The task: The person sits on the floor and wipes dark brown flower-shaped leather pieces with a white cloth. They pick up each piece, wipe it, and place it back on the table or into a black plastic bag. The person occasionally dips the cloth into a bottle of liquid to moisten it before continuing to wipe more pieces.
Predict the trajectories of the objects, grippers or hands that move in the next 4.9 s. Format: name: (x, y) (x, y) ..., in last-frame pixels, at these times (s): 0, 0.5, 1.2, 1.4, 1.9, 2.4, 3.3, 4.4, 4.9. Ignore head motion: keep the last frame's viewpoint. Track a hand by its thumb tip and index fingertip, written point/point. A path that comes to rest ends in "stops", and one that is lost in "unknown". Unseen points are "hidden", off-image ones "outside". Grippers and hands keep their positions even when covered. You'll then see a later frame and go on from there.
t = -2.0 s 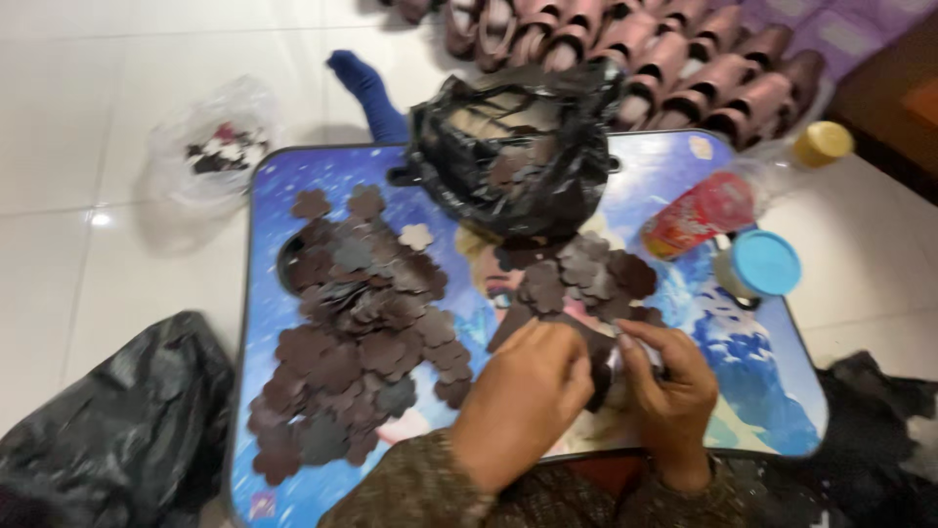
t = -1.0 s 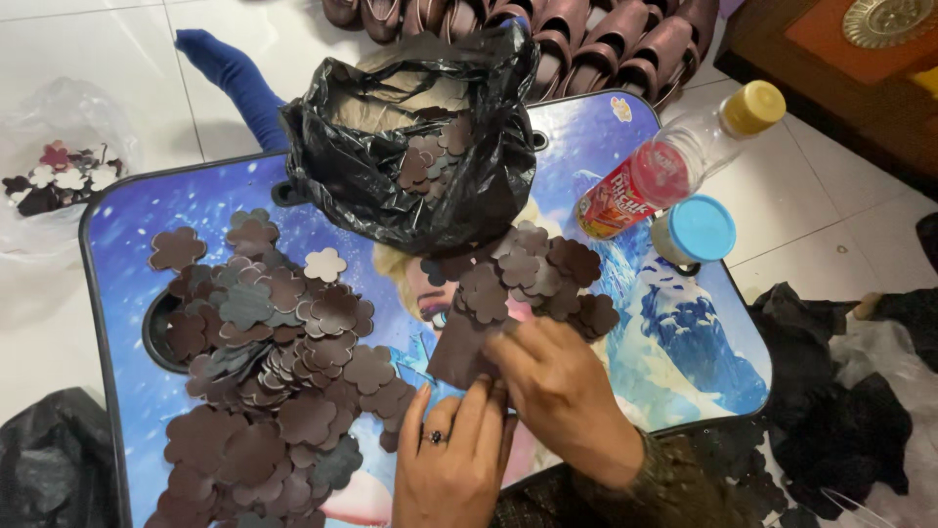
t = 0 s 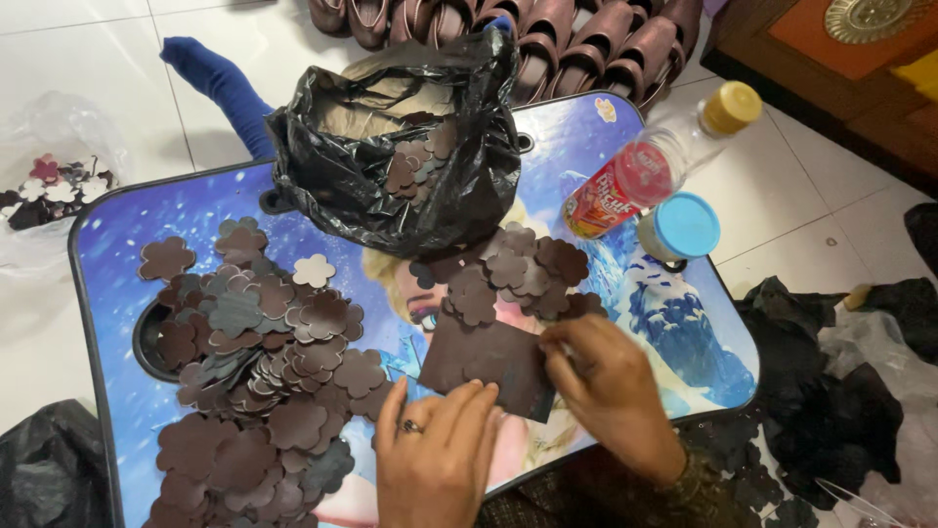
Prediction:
white cloth: (564, 352) (565, 371) (566, 400) (566, 408) (569, 454) (592, 412) (535, 427) (503, 492) (497, 490)
dark brown leather flower: (485, 370) (502, 380) (501, 378) (505, 404) (505, 416) (571, 378) (590, 336) stops
left hand: (494, 411)/(485, 382) (486, 391)/(482, 375) (495, 403)/(489, 397) (481, 408)/(483, 403) (476, 421)/(490, 416) (455, 427)/(462, 423) outside/(287, 499) (477, 510)/(477, 492) (445, 470)/(440, 452)
right hand: (546, 351)/(542, 336) (520, 391)/(526, 364) (528, 387)/(528, 366) (534, 408)/(534, 373) (514, 454)/(542, 420) (597, 373)/(589, 376) (538, 487)/(519, 466) (509, 507)/(502, 463) (543, 492)/(540, 481)

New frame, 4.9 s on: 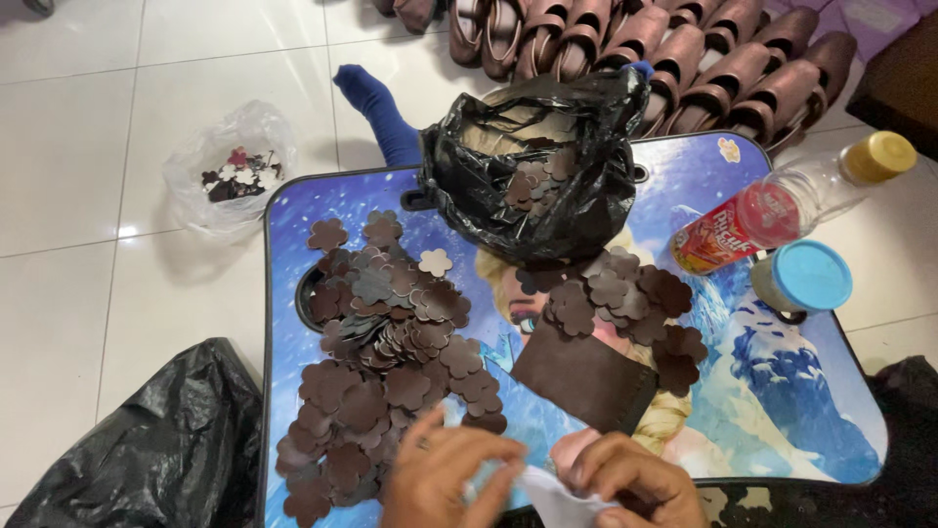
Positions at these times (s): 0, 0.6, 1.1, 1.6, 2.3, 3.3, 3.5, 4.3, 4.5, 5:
white cloth: (557, 499) (638, 475) (633, 470) (687, 431) outside outside outside (937, 101) (934, 227) (581, 393)
pale-edged brown leather flower: hidden hidden (427, 320) (568, 383) (552, 394) (549, 399) (550, 413) (588, 413) (584, 410) (575, 412)
plastic bottle with red label and yellow cap: (780, 208) (780, 208) (780, 208) (780, 208) (780, 208) (799, 219) (767, 258) (777, 164) stops
left hand: (512, 465)/(509, 448) (439, 301)/(407, 269) (439, 319)/(434, 310) (572, 390)/(560, 344) (554, 408)/(540, 362) (534, 404)/(524, 381) (535, 404)/(524, 394) (572, 422)/(572, 400) (589, 457)/(588, 426) (595, 453)/(577, 417)
right hand: (603, 515)/(601, 504) (645, 459)/(636, 451) (650, 458)/(630, 443) (683, 433)/(686, 398) outside outside outside/(924, 201) outside/(937, 85) (893, 225)/(887, 198) (597, 416)/(580, 380)

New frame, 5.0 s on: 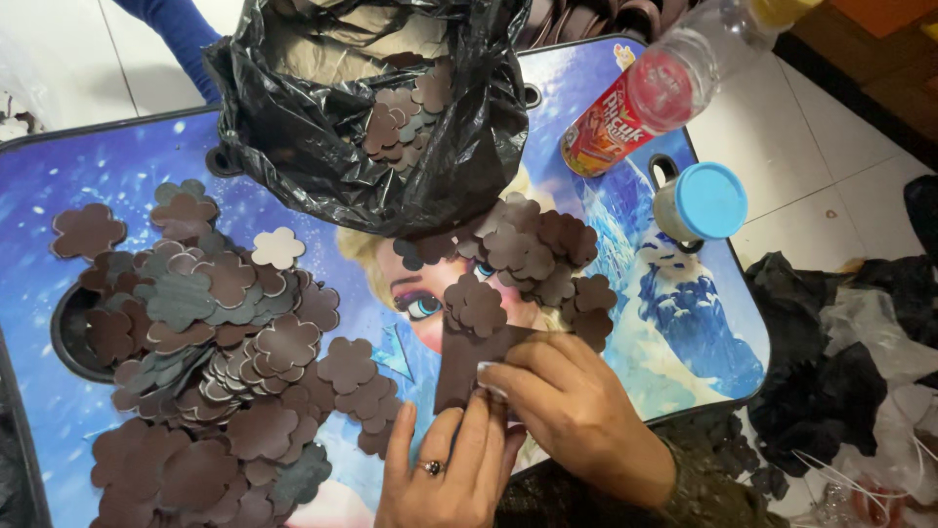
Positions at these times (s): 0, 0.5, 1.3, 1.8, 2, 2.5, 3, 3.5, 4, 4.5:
white cloth: (490, 377) (515, 387) (512, 394) (489, 382) (484, 373) (512, 327) (481, 355) (527, 337) (510, 383) (500, 396)
pale-edged brown leather flower: (487, 389) (493, 381) (495, 379) (496, 377) (497, 376) (498, 375) (500, 375) (501, 375) (507, 371) (508, 368)
left hand: (511, 427)/(489, 395) (506, 421)/(490, 388) (510, 424)/(487, 387) (527, 440)/(495, 394) (523, 439)/(493, 400) (519, 437)/(497, 396) (523, 431)/(496, 397) (516, 430)/(506, 395) (490, 360)/(487, 344) (489, 360)/(485, 347)
right hand: (508, 396)/(486, 365) (528, 402)/(516, 369) (525, 413)/(518, 380) (506, 402)/(484, 375) (497, 392)/(478, 365) (529, 353)/(512, 329) (504, 393)/(480, 356) (538, 358)/(529, 335) (525, 412)/(513, 386) (511, 417)/(497, 394)

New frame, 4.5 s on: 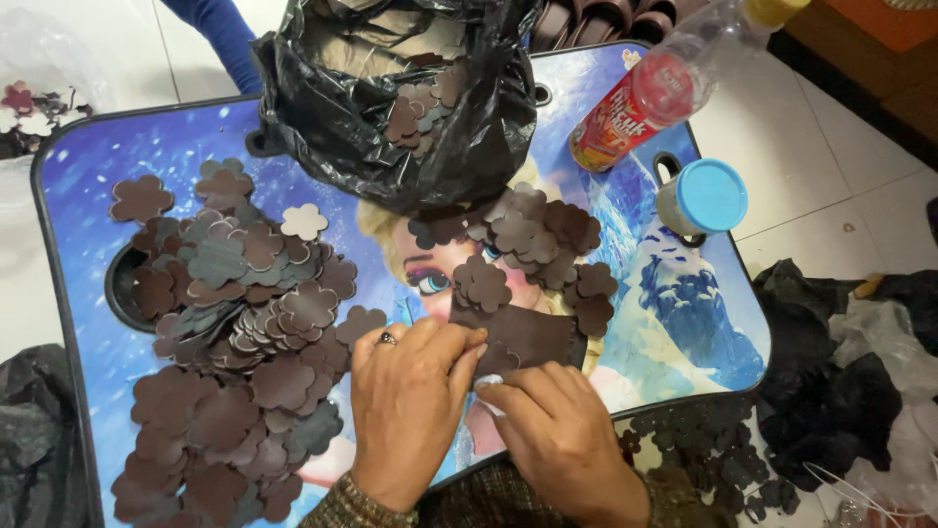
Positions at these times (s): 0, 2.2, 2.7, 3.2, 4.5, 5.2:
white cloth: (488, 387) outside (873, 90) (918, 97) (503, 377) (512, 384)
plastic bottle with red label and yellow cap: (668, 87) (652, 98) (681, 121) (682, 117) (665, 101) (665, 101)
right hand: (499, 409)/(485, 384) outside (866, 70)/(839, 64) (866, 74)/(885, 55) (515, 387)/(500, 355) (518, 390)/(507, 364)

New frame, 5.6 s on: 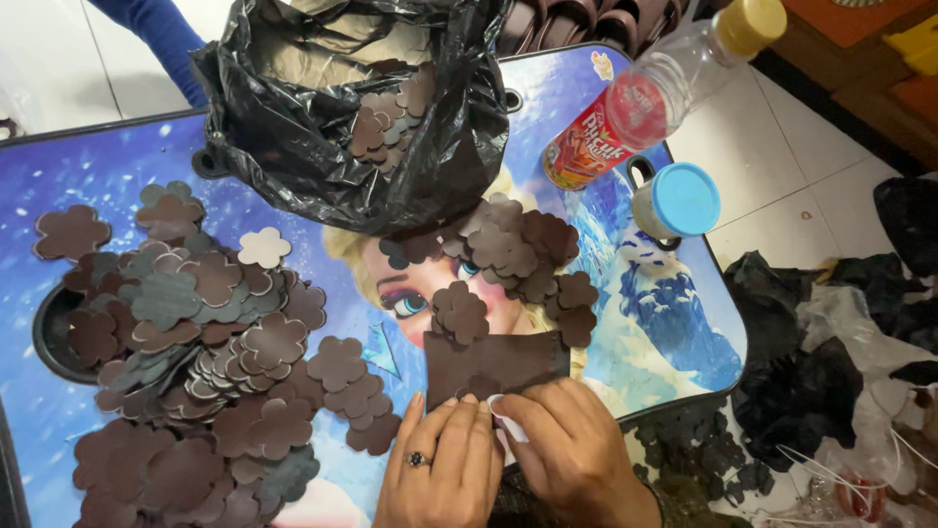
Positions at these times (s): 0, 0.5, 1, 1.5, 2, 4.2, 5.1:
white cloth: (507, 418) (510, 410) (493, 425) (484, 408) (486, 416) hidden (826, 82)
plastic bottle with red label and yellow cap: (645, 104) (645, 104) (645, 104) (645, 104) (645, 104) (667, 156) (668, 124)
left hand: (487, 426)/(478, 405) (483, 423)/(477, 409) (472, 427)/(473, 405) (462, 414)/(459, 398) (467, 418)/(463, 396) (477, 381)/(478, 360) (483, 452)/(474, 426)
right hand: (510, 421)/(501, 393) (512, 416)/(506, 387) (502, 429)/(490, 397) (503, 451)/(484, 410) (508, 440)/(489, 415) (822, 112)/(773, 100) (803, 81)/(817, 30)

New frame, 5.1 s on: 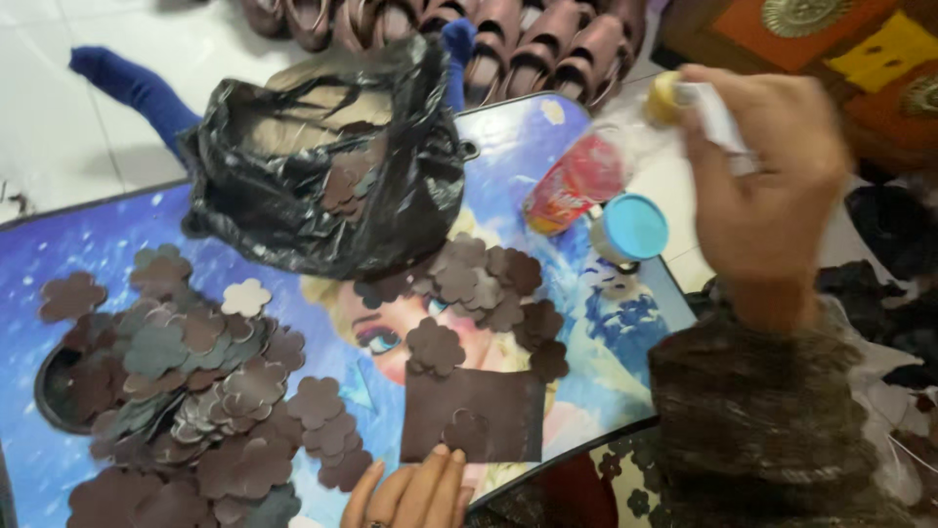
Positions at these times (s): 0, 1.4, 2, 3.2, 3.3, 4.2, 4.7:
white cloth: (715, 125) (464, 442) (495, 438) (476, 434) (477, 417) (500, 406) (509, 424)
left hand: (465, 485)/(455, 459) (464, 479)/(459, 454) (460, 481)/(476, 446) (467, 467)/(469, 444) (473, 466)/(467, 444) (487, 475)/(474, 446) (487, 481)/(467, 448)
right hand: (699, 124)/(698, 83) (472, 439)/(445, 419) (500, 422)/(480, 405) (474, 431)/(458, 402) (477, 422)/(463, 391) (494, 412)/(485, 386) (505, 423)/(495, 400)

